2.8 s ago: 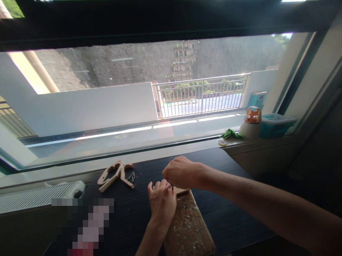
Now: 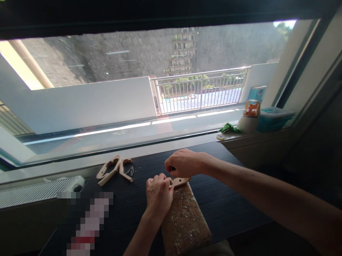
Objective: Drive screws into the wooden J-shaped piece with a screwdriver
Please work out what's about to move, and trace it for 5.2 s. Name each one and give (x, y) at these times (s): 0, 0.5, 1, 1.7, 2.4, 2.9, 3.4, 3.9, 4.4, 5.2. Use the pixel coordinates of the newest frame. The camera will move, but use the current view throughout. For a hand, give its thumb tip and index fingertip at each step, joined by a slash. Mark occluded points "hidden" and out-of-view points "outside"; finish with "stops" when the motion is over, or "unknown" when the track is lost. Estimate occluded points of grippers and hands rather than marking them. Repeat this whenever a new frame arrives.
small screwdriver with red and black handle: (172, 171) (178, 172) (179, 174) (179, 176) (179, 175) (169, 175) (170, 174) (170, 175) (167, 177) (168, 178)
right hand: (172, 173)/(170, 174) (180, 172)/(177, 175) (176, 172)/(178, 172) (175, 172)/(178, 171) (174, 169)/(178, 168) (169, 172)/(170, 173) (170, 172)/(170, 173) (170, 173)/(171, 174) (168, 173)/(167, 174) (167, 174)/(167, 173)

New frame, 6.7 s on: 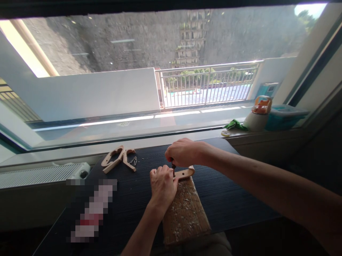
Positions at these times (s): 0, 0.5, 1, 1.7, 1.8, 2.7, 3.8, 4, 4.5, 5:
right hand: (177, 163)/(173, 164) (176, 164)/(173, 163) (174, 164)/(173, 163) (178, 166)/(175, 164) (177, 165)/(174, 164) (175, 163)/(171, 164) (172, 159)/(173, 159) (170, 160)/(171, 159) (173, 159)/(174, 161) (173, 160)/(172, 161)

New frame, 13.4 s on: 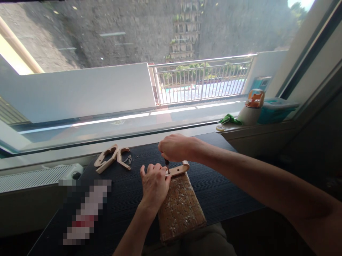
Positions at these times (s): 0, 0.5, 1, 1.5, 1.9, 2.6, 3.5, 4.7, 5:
right hand: (167, 156)/(166, 156) (167, 159)/(165, 159) (168, 160)/(164, 161) (167, 162)/(165, 162) (159, 163)/(160, 160) (163, 156)/(165, 155) (167, 159)/(165, 160) stops

